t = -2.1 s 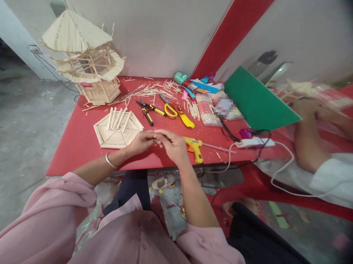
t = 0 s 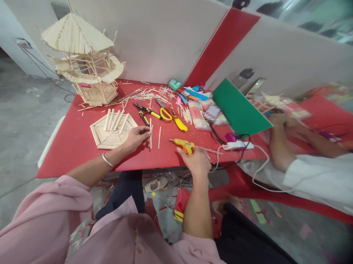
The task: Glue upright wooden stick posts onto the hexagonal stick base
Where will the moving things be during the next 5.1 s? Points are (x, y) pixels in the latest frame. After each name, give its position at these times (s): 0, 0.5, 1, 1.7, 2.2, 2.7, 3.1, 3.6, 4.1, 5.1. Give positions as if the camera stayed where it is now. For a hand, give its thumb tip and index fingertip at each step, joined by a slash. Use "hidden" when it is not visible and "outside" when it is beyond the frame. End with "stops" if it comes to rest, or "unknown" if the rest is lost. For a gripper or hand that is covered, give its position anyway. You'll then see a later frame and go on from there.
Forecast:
yellow hot glue gun: (185, 145) (190, 144) (179, 132) (189, 144) (180, 143) (182, 143) (189, 143) (198, 143) (201, 143) (190, 142)
thin wooden stick: (151, 128) (150, 126) (160, 151) (162, 131) (164, 131) (166, 132) (167, 134) (169, 137) (170, 138) (167, 134)
left hand: (154, 133)/(151, 133) (154, 130)/(149, 131) (164, 152)/(160, 154) (157, 140)/(154, 142) (157, 141)/(155, 142) (158, 142)/(156, 143) (158, 144)/(156, 145) stops
right hand: (179, 148)/(192, 147) (184, 151)/(191, 150) (167, 138)/(177, 139) (178, 148)/(191, 150) (177, 151)/(185, 150) (180, 152)/(188, 149) (186, 152)/(194, 149) (194, 152)/(201, 148) (196, 152)/(202, 150) (188, 152)/(193, 149)

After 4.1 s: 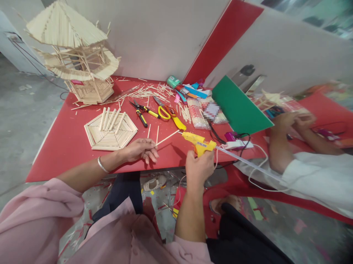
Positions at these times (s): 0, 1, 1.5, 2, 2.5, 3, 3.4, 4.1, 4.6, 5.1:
yellow hot glue gun: (199, 143) (187, 143) (184, 143) (181, 148) (176, 146) stops
thin wooden stick: (167, 138) (165, 134) (162, 128) (155, 121) (152, 118) (155, 121) (156, 122) (157, 124) (158, 126) (160, 131)
thin wooden stick: (157, 135) (157, 135) (157, 135) (157, 135) (154, 138) (159, 124) (158, 123) (158, 125) (159, 127) (161, 132)
left hand: (156, 147)/(154, 148) (154, 145)/(155, 147) (154, 141)/(153, 144) (153, 135)/(150, 139) (152, 133)/(147, 138) (154, 137)/(151, 139) (154, 139)/(151, 141) (155, 141)/(149, 144) (155, 143)/(151, 145) (156, 145)/(151, 147)
right hand: (194, 152)/(200, 150) (186, 153)/(192, 149) (176, 148)/(187, 149) (191, 148)/(192, 148) (160, 147)/(159, 147) (157, 140)/(156, 139) (155, 139)/(154, 138) (155, 141)/(153, 140) (156, 143)/(154, 142) (172, 119)/(170, 117)

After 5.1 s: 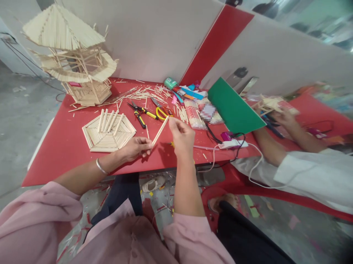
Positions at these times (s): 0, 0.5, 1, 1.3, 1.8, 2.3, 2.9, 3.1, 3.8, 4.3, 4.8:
thin wooden stick: (159, 132) (160, 133) (161, 135) (161, 134) (161, 134) (162, 135) (163, 136) (163, 136) (161, 133) (159, 128) (154, 121)
thin wooden stick: (160, 133) (161, 133) (162, 135) (161, 135) (161, 135) (163, 137) (162, 137) (161, 137) (157, 135) (158, 129) (153, 121)
left hand: (155, 146)/(150, 148) (155, 146)/(151, 149) (156, 146)/(151, 148) (155, 147)/(152, 148) (156, 147)/(153, 148) (154, 146)/(153, 148) (154, 146)/(152, 147) (155, 146)/(152, 146) (156, 146)/(152, 146) (154, 143)/(150, 144) (151, 138)/(149, 138)
right hand: (170, 121)/(168, 118) (168, 119)/(168, 117) (170, 120)/(169, 118) (171, 119)/(170, 117) (171, 119)/(169, 118) (173, 122)/(170, 121) (174, 123)/(170, 123) (174, 123)/(170, 123) (172, 123)/(174, 113) (172, 122)/(168, 125) unknown

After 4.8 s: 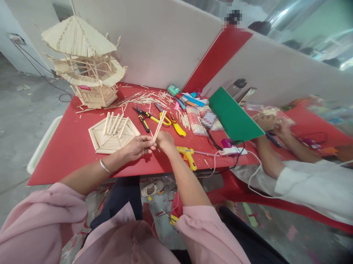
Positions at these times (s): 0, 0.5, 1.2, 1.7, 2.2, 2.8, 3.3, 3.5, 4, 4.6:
thin wooden stick: (159, 126) (161, 130) (162, 133) (161, 132) (161, 131) (160, 131) (162, 139) (160, 148) (153, 142) (152, 151)
thin wooden stick: (161, 127) (162, 131) (163, 134) (162, 133) (162, 132) (160, 131) (163, 139) (161, 148) (154, 143) (153, 151)
thin wooden stick: (157, 133) (163, 129) (164, 133) (165, 132) (165, 131) (162, 131) (166, 142) (171, 150) (169, 155) (165, 158)
left hand: (156, 142)/(153, 142) (157, 144)/(154, 145) (158, 146)/(155, 147) (157, 145)/(154, 146) (158, 146)/(156, 146) (158, 147)/(156, 147) (158, 154)/(158, 153) (158, 163)/(157, 163) (138, 151)/(135, 154) (146, 164)/(143, 166)

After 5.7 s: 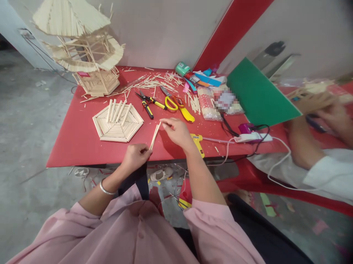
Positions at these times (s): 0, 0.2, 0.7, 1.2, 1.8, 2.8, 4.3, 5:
yellow hot glue gun: (196, 141) (196, 141) (193, 139) (172, 134) (169, 134) (177, 120) (193, 137) (193, 137)
right hand: (163, 125)/(157, 120) (183, 128)/(180, 121) (196, 146)/(197, 142) (170, 143)/(179, 137) (175, 142)/(178, 135) (177, 130)/(182, 124) (171, 138)/(172, 135) (169, 126)/(160, 124)

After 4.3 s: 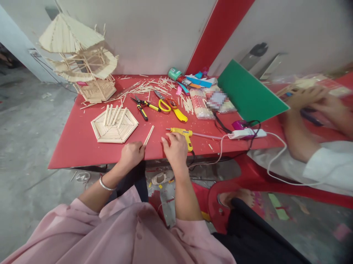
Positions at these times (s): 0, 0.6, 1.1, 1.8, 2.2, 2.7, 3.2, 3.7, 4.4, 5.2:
thin wooden stick: (148, 136) (148, 137) (148, 137) (149, 140) (153, 141) (151, 132) (144, 134) stops
thin wooden stick: (149, 136) (149, 137) (149, 137) (149, 141) (153, 142) (152, 132) (144, 134) stops
thin wooden stick: (150, 136) (150, 138) (150, 137) (150, 142) (154, 143) (152, 133) (144, 134) stops
left hand: (143, 146)/(141, 153) (145, 150)/(141, 150) (146, 148)/(141, 148) (141, 146)/(139, 152) (144, 150)/(141, 155) (145, 152)/(146, 151) (147, 134)/(146, 131) (144, 135)/(146, 134) (143, 135)/(145, 137) (146, 134)/(148, 134)
right hand: (164, 138)/(165, 134) (162, 126)/(154, 125) (157, 122)/(152, 124) (155, 142)/(153, 147) (145, 146)/(146, 154) (146, 145)/(146, 147) (146, 146)/(145, 144) (144, 145)/(144, 144) stops

